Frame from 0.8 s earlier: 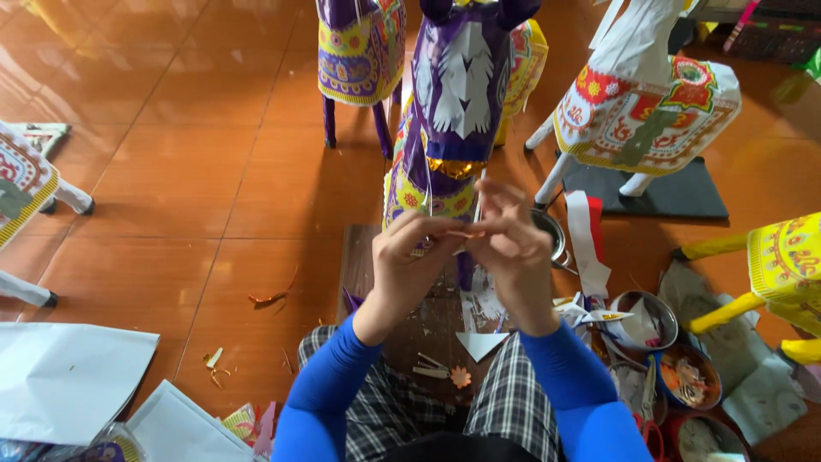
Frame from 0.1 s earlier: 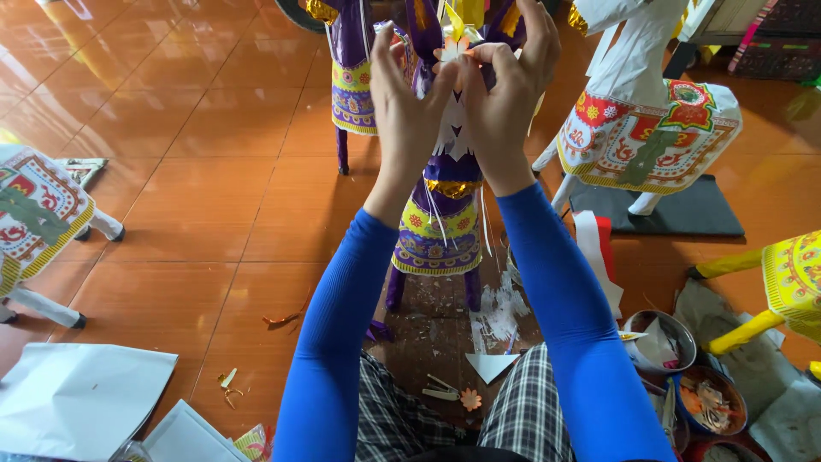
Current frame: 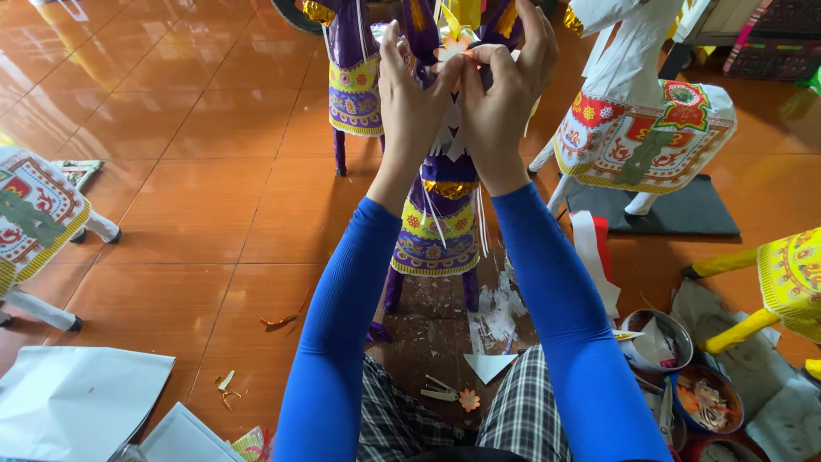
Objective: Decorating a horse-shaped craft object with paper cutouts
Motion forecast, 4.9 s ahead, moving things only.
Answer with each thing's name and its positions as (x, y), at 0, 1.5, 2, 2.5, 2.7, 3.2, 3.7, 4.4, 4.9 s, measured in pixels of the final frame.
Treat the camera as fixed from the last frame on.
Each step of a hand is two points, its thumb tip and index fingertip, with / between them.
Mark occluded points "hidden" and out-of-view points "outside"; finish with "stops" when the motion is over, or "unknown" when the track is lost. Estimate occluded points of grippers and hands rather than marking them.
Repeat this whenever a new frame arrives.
peach paper flower cutout: (452, 51) (462, 63) (458, 59) (455, 65) (449, 74) (449, 74) (449, 74) hidden hidden
purple paper horse with white face decoration: (441, 173) (441, 173) (441, 173) (441, 173) (441, 173) (441, 173) (413, 170) (321, 202) (81, 238)
left hand: (463, 63)/(397, 22) (451, 58)/(417, 23) (449, 55)/(415, 26) (438, 57)/(399, 23) (411, 95)/(375, 51) (362, 306)/(357, 302) (393, 316)/(378, 294) (267, 374)/(268, 372) (259, 435)/(258, 454)
right hand: (460, 52)/(469, 61) (472, 62)/(524, 2) (478, 80)/(462, 53) (485, 104)/(467, 80) (528, 140)/(518, 123) (467, 307)/(474, 283) (460, 292)/(465, 262) (377, 304)/(383, 282) (171, 310)/(173, 299)

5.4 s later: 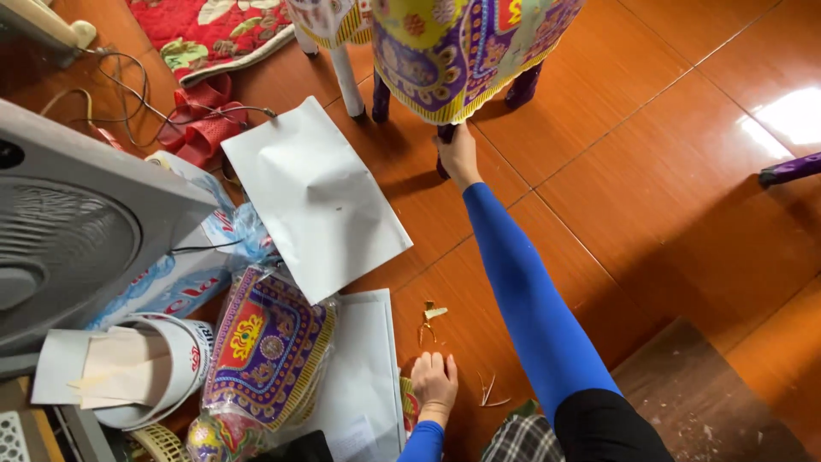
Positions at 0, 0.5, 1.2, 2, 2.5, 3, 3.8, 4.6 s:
purple paper horse with white face decoration: (462, 45) (503, 45) stops
purple paper horse with plain face: (795, 168) (795, 168) (795, 168) hidden hidden (798, 318) outside outside
left hand: (449, 355)/(441, 364) (449, 360)/(440, 372) (459, 348)/(459, 327) (600, 388)/(598, 382) (620, 384)/(619, 379) (675, 435)/(672, 381) (656, 451)/(659, 425) (601, 456)/(603, 445)
right hand: (436, 139)/(449, 115) (451, 195)/(475, 165) outside unknown

